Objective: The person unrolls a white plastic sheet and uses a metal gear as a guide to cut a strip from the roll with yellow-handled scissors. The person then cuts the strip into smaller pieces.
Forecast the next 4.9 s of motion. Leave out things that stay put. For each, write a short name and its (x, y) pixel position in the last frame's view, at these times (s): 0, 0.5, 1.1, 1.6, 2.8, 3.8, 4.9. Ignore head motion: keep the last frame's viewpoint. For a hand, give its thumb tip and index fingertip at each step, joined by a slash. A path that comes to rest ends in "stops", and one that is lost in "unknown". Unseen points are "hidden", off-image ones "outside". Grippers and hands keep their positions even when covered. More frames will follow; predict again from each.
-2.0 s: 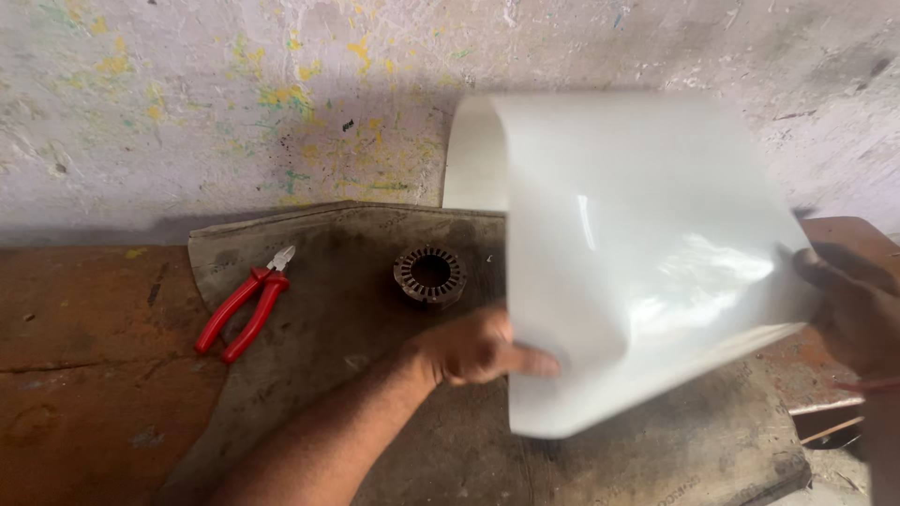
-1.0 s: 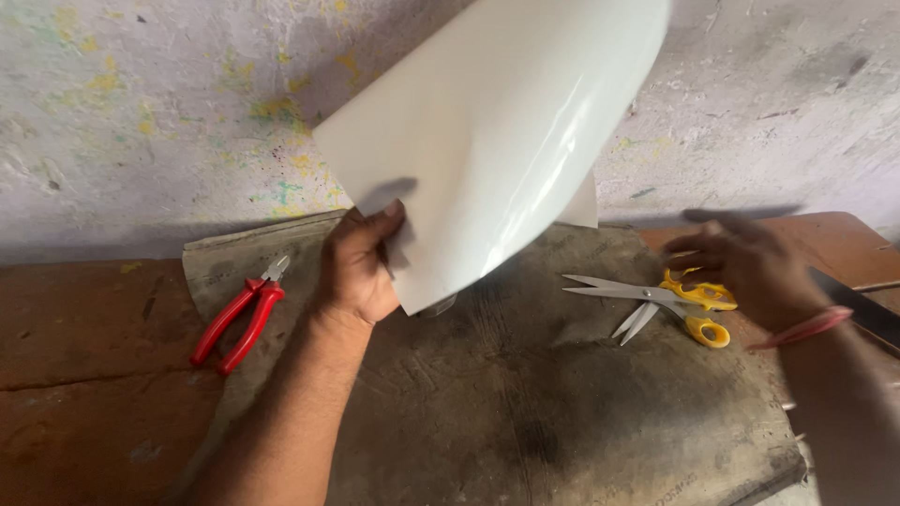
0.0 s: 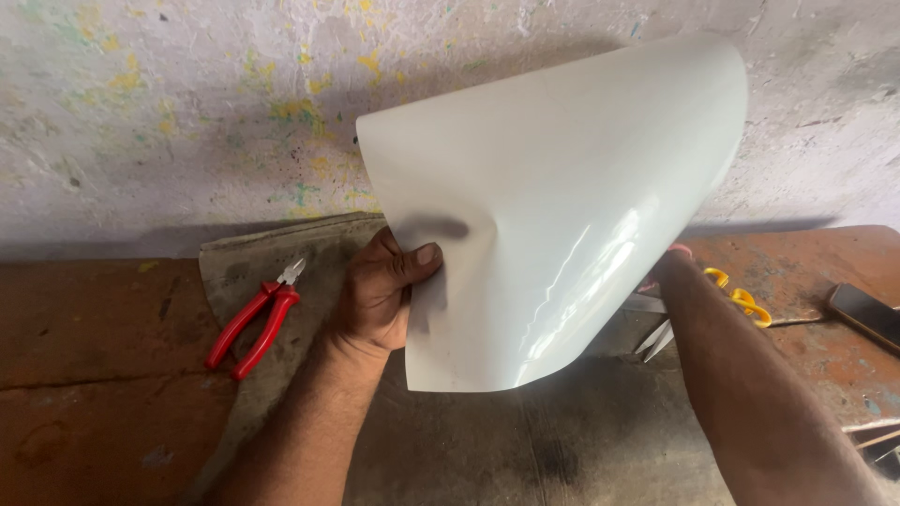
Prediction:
white plastic sheet: (551, 211) (650, 311) (620, 284) (606, 287) (584, 288) (605, 285) (603, 287)
round slotted metal gear: (432, 299) (432, 299) (432, 299) (432, 299) hidden (537, 325) (532, 331)
left hand: (429, 248)/(456, 237) (482, 275)/(506, 261) (492, 270)/(494, 254) (519, 286)/(520, 269) (473, 272)/(493, 273) (502, 322)/(519, 318) (523, 331)/(522, 321)
right hand: (591, 198)/(582, 189) (642, 244)/(637, 227) (765, 282)/(770, 241) (775, 307)/(773, 281) (452, 341)/(450, 315) (563, 328)/(563, 300) (555, 342)/(555, 304)

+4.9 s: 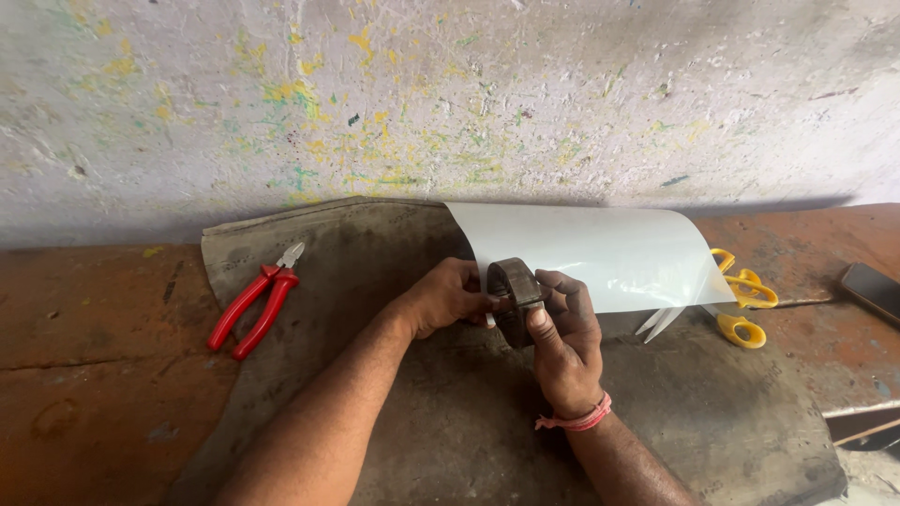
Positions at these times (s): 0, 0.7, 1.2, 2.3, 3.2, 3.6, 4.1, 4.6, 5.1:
round slotted metal gear: (515, 301) (513, 301) (514, 300) (487, 279) (487, 283) (491, 288) (491, 284) stops
large yellow-handled scissors: (714, 318) (714, 318) (714, 318) (691, 290) (733, 357) (703, 408) (572, 444) (546, 407) (529, 397)
left hand: (509, 303)/(510, 294) (507, 298)/(508, 291) (509, 296)/(506, 291) (482, 278)/(489, 274) (492, 274)/(499, 267) (488, 277)/(494, 273) (490, 280)/(497, 273) (493, 283)/(499, 273) (497, 276)/(499, 273)
right hand: (538, 311)/(540, 275) (534, 312)/(537, 272) (532, 313)/(533, 273) (716, 322)/(722, 282) (757, 389)/(769, 365) (780, 491)/(740, 431) (625, 485)/(585, 452) (568, 464)/(546, 401) (538, 450)/(528, 396)

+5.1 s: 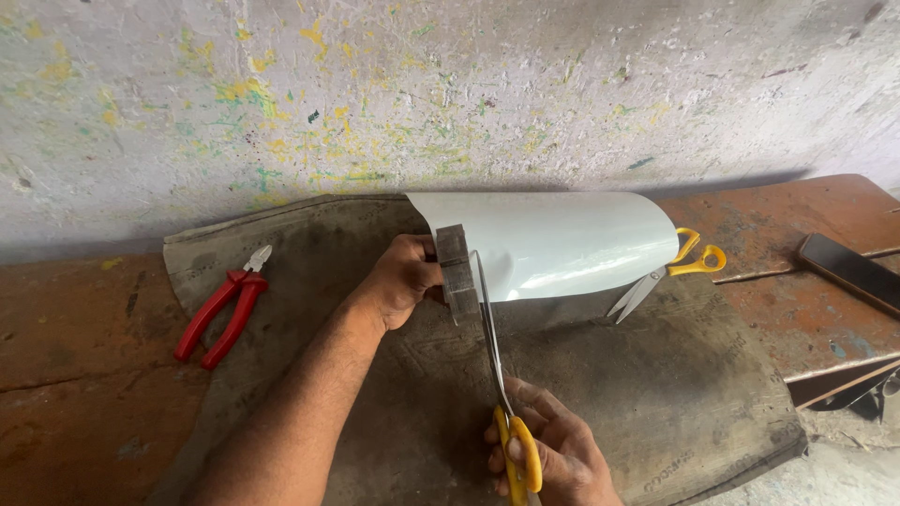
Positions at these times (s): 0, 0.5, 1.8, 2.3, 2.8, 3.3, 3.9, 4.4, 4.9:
white plastic sheet: (551, 243) (551, 244) (553, 243) (553, 241) (553, 240) (541, 239) (529, 235) (520, 222) (515, 220)
round slotted metal gear: (456, 273) (454, 272) (453, 273) (459, 281) (469, 281) (513, 296) (654, 262) (656, 281) (656, 281)
large yellow-handled scissors: (501, 385) (500, 386) (501, 384) (526, 453) (511, 243) (572, 238) (662, 203) (480, 393) (443, 291)
left hand: (467, 267)/(469, 264) (466, 266)/(470, 263) (462, 266)/(468, 266) (462, 273)/(469, 264) (470, 280)/(471, 270) (453, 252)/(459, 261) (443, 251)/(451, 243) (423, 226)/(430, 218) (416, 225)/(424, 210)
right hand: (512, 436)/(504, 385) (512, 436)/(505, 382) (514, 437)/(509, 388) (533, 454)/(538, 398) (479, 325)/(507, 264) (542, 316)/(566, 260) (631, 265)/(670, 236) (523, 421)/(475, 417) (471, 327)/(439, 326)

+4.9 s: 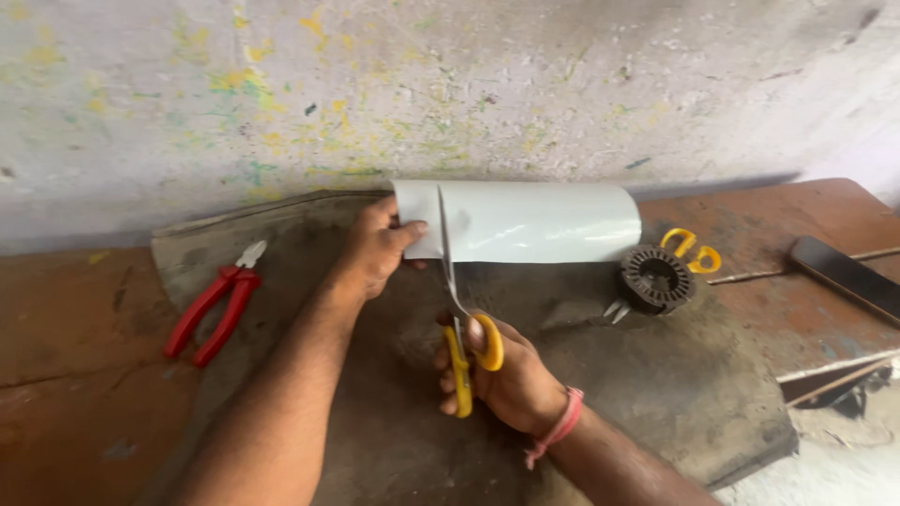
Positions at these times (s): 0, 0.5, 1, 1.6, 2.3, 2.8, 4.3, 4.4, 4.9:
white plastic sheet: (520, 221) (529, 229) (525, 226) (527, 227) (528, 228) (525, 227) (531, 231) (530, 231) (534, 241)
large yellow-handled scissors: (453, 288) (462, 296) (458, 297) (461, 297) (461, 294) (461, 298) (462, 303) (461, 301) (467, 307)
left hand: (423, 224)/(431, 209) (436, 239)/(436, 211) (432, 238)/(436, 216) (438, 232)/(437, 207) (439, 235)/(438, 206) (437, 234)/(439, 205) (428, 205)/(429, 179) (433, 208)/(434, 169) (446, 232)/(435, 172)
right hand: (479, 325)/(445, 323) (485, 330)/(450, 318) (462, 337)/(465, 297) (468, 332)/(466, 299) (469, 330)/(465, 297) (463, 340)/(464, 298) (468, 343)/(467, 302) stops

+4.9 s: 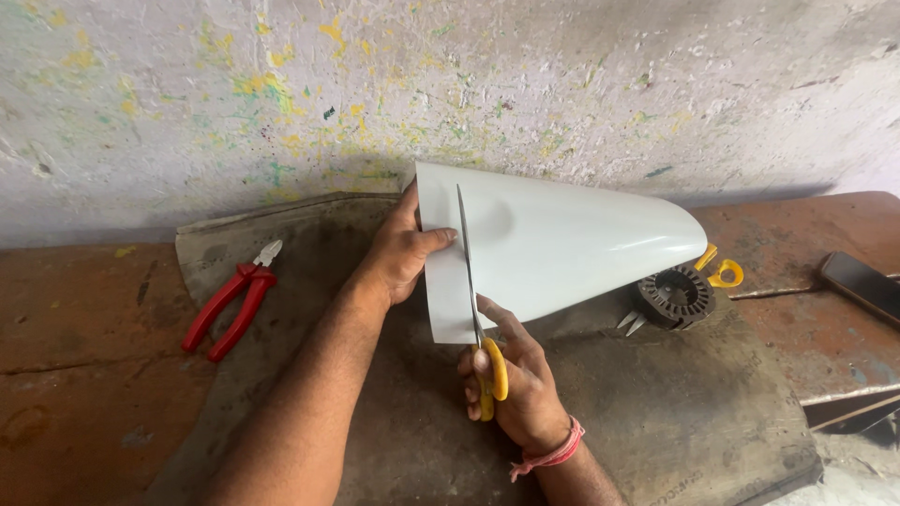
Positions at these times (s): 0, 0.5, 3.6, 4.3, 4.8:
large yellow-handled scissors: (475, 312) (474, 311) (451, 316) (448, 321) (455, 327)
left hand: (455, 235)/(445, 174) (449, 234)/(449, 185) (448, 241)/(439, 223) stops
right hand: (478, 355)/(478, 302) (469, 357)/(474, 302) (748, 330)/(749, 315) (460, 374)/(456, 349) (457, 361)/(454, 330)

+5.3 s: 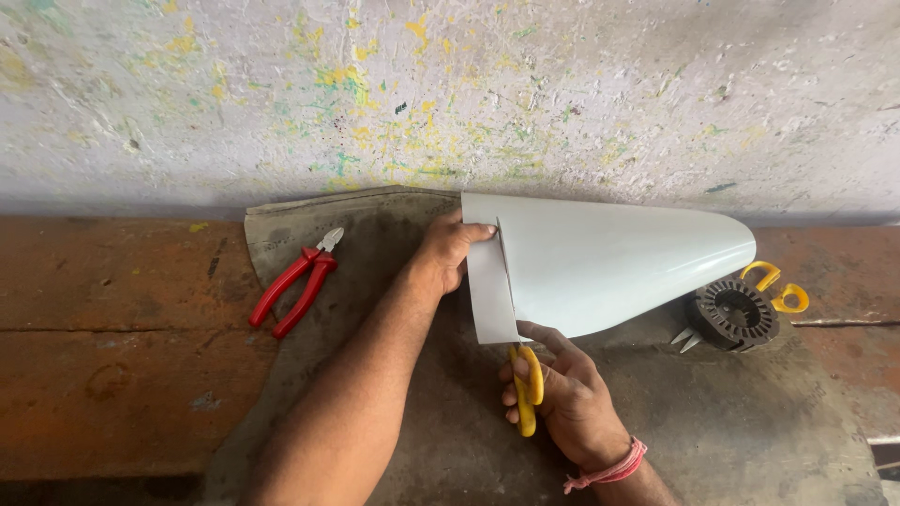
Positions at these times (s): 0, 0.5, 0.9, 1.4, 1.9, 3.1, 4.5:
white plastic sheet: (593, 263) (601, 267) (600, 267) (600, 270) (613, 251) (614, 250) (617, 258)
large yellow-handled scissors: (519, 351) (530, 348) (527, 346) (523, 341) (534, 356) (534, 348) (523, 295)
left hand: (490, 231)/(495, 217) (500, 247)/(500, 206) (500, 247)/(497, 206) (484, 203)/(489, 207) (499, 215)/(496, 156) (496, 224)/(490, 151) (504, 231)/(505, 173)
right hand: (524, 357)/(516, 329) (533, 345)/(522, 311) (528, 348)/(522, 316) (521, 358)/(519, 322) (531, 375)/(528, 326) (530, 373)/(529, 322) (520, 334)/(526, 291)

